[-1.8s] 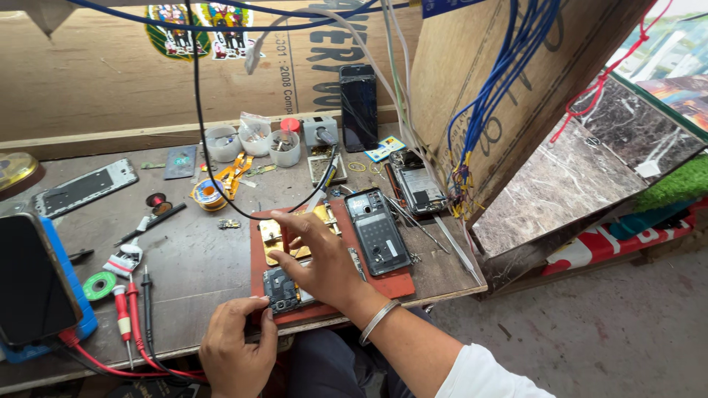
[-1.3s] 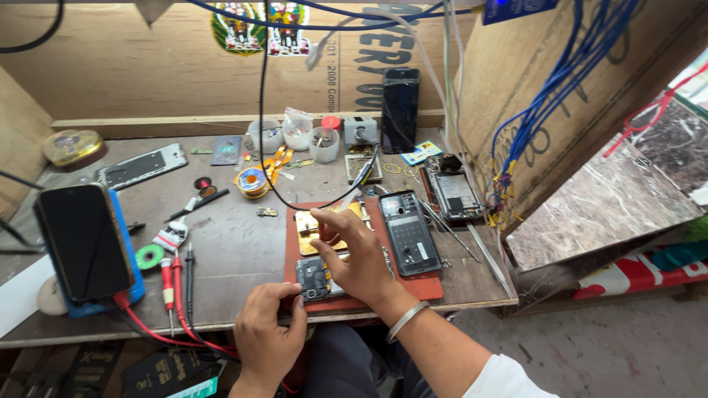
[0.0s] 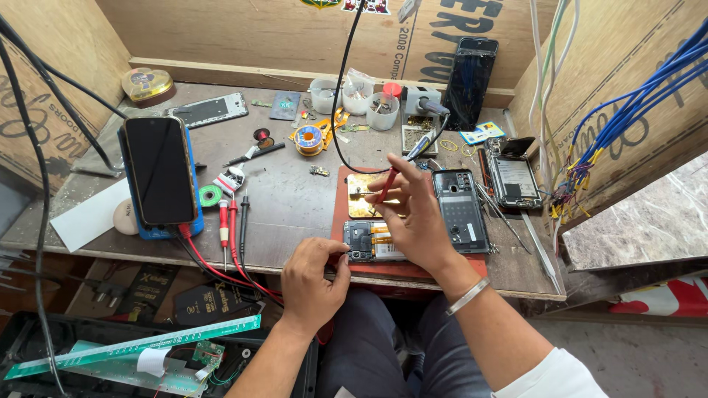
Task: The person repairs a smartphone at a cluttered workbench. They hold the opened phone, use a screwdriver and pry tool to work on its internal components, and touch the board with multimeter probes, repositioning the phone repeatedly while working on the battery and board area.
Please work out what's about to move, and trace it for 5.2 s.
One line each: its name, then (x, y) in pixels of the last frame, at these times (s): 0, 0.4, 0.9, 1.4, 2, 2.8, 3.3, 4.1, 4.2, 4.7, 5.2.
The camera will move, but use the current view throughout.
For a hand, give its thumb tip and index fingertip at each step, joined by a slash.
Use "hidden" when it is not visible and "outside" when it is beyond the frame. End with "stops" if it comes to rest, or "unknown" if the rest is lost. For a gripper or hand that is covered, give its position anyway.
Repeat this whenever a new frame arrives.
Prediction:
small red screwdriver: (386, 187) (382, 204) (362, 204) (347, 214) (344, 218) (334, 221) (331, 222) (337, 221) (339, 222) (359, 199) (365, 207)
left hand: (343, 256)/(341, 248) (343, 257)/(341, 248) (342, 257)/(340, 249) (339, 257)/(337, 249) (337, 257)/(335, 251) (329, 258)/(327, 251) (328, 258)/(327, 251) (332, 259)/(330, 253) (332, 259)/(332, 254) (338, 257)/(338, 253) (341, 258)/(341, 252)
right hand: (379, 208)/(391, 157) (389, 214)/(380, 161) (370, 225)/(353, 183) (366, 226)/(342, 198) (363, 226)/(344, 203) (355, 230)/(343, 209) (352, 232)/(343, 210) (357, 233)/(345, 213) (358, 234)/(346, 212) (366, 213)/(358, 190) (372, 223)/(362, 198)

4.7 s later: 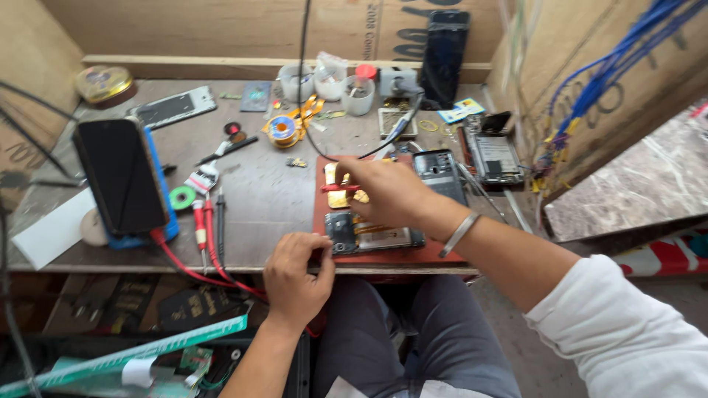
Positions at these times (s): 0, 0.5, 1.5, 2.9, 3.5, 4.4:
small red screwdriver: (342, 188) (348, 196) (324, 203) (323, 218) (325, 205) (422, 158)
right hand: (349, 202)/(339, 179) (357, 212)/(345, 187) (341, 218)/(332, 191) (341, 222)/(327, 207) (348, 218)/(332, 189) (434, 167)/(414, 141)

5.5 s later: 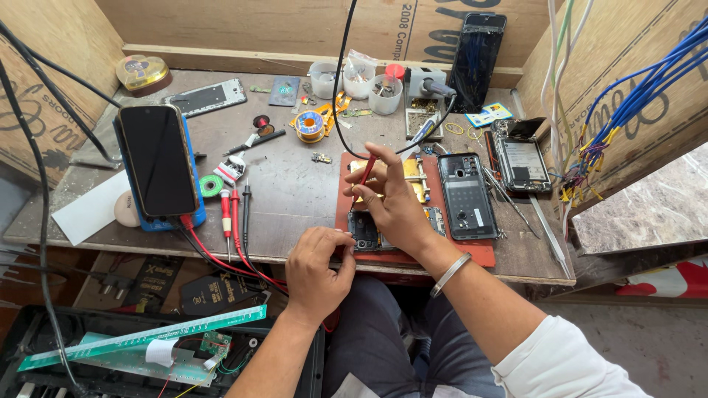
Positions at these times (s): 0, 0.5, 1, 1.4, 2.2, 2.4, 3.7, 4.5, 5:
small red screwdriver: (364, 178) (339, 190) (343, 187) (338, 187) (353, 179) (350, 178) (344, 193) (345, 188) (459, 177)
left hand: (348, 246)/(347, 242) (341, 248)/(340, 243) (336, 250)/(335, 244) (333, 249)/(335, 243) (344, 249)/(343, 243) stops
right hand: (356, 191)/(365, 149) (334, 201)/(323, 174) (336, 196)/(327, 169) (333, 197)/(328, 169) (344, 195)/(339, 159) (348, 192)/(344, 152) (355, 214)/(322, 175) (359, 209)/(340, 173) (458, 188)/(462, 161)

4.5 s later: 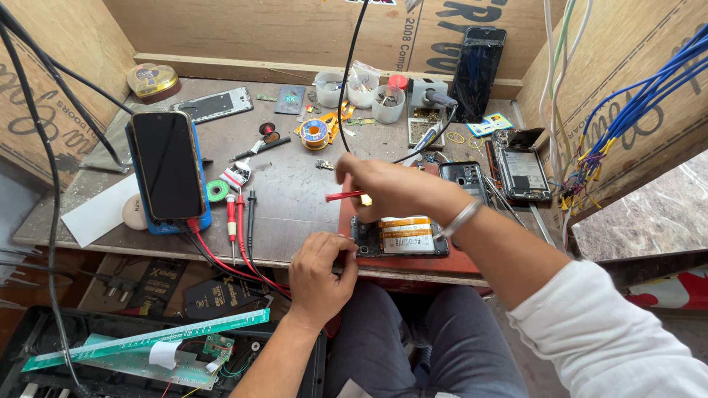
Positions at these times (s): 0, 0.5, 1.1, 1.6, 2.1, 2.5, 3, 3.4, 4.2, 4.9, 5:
small red screwdriver: (347, 195) (460, 185) (406, 174) (373, 193) (364, 198) (358, 202) (356, 197) stops
right hand: (361, 215)/(343, 179) (459, 196)/(463, 169) (410, 195)/(410, 144) (369, 204)/(379, 163) (361, 210)/(362, 171) (353, 217)/(354, 178) (351, 206)/(348, 177) (350, 206)/(345, 175) (354, 207)/(349, 169) (354, 217)/(352, 167) (353, 216)/(356, 165)

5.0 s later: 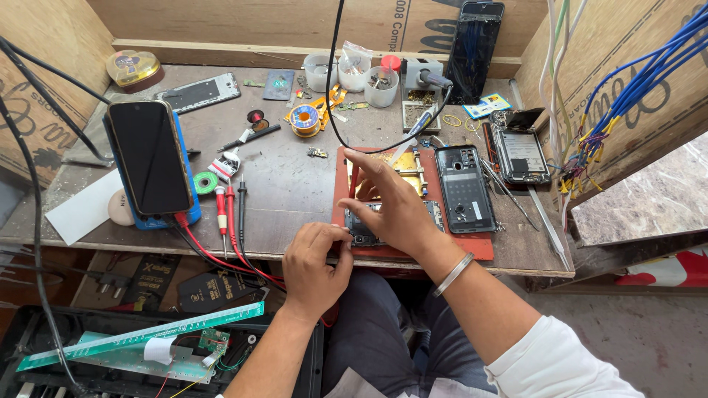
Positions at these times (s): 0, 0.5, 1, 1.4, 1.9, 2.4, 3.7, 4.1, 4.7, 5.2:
small red screwdriver: (353, 184) (357, 181) (356, 185) (339, 199) (325, 210) (323, 214) (463, 159) (392, 181) (355, 198) (350, 209)
left hand: (345, 242)/(344, 238) (345, 243)/(344, 238) (344, 243)/(344, 238) (343, 244)/(343, 238) (342, 244)/(340, 240) (342, 244)/(340, 240) (342, 241)/(341, 233) (347, 242)/(335, 218) (352, 243)/(338, 225) (353, 246)/(338, 227)
right hand: (348, 204)/(349, 152) (354, 205)/(356, 149) (368, 204)/(345, 148) (349, 214)/(329, 182) (341, 223)/(331, 196) (343, 226)/(327, 196) (475, 174)/(462, 131) (382, 200)/(402, 150) (354, 214)/(349, 174) (347, 220)/(340, 184)

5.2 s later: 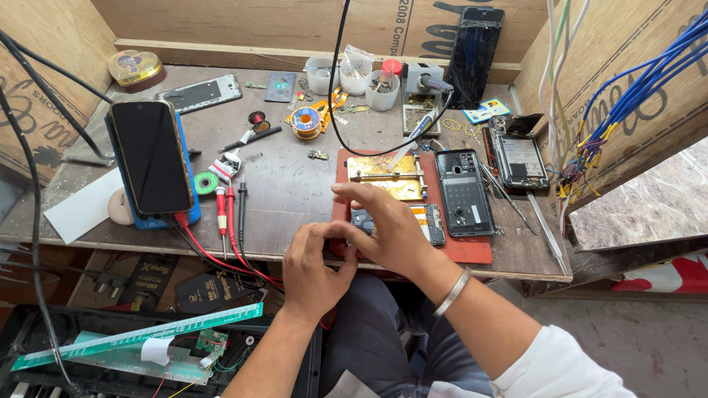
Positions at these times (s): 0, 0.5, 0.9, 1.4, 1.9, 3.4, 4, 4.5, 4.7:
small red screwdriver: (350, 211) (350, 203) (352, 204) (349, 207) (352, 200) (352, 201) (350, 206) (356, 198) (359, 199)
right hand: (347, 222)/(340, 186) (343, 210)/(338, 178) (345, 209)/(339, 181) (351, 212)/(340, 180) (349, 210)/(345, 175) (351, 220)/(346, 169) (346, 223)/(348, 173) (354, 220)/(354, 168) (360, 218)/(359, 168)

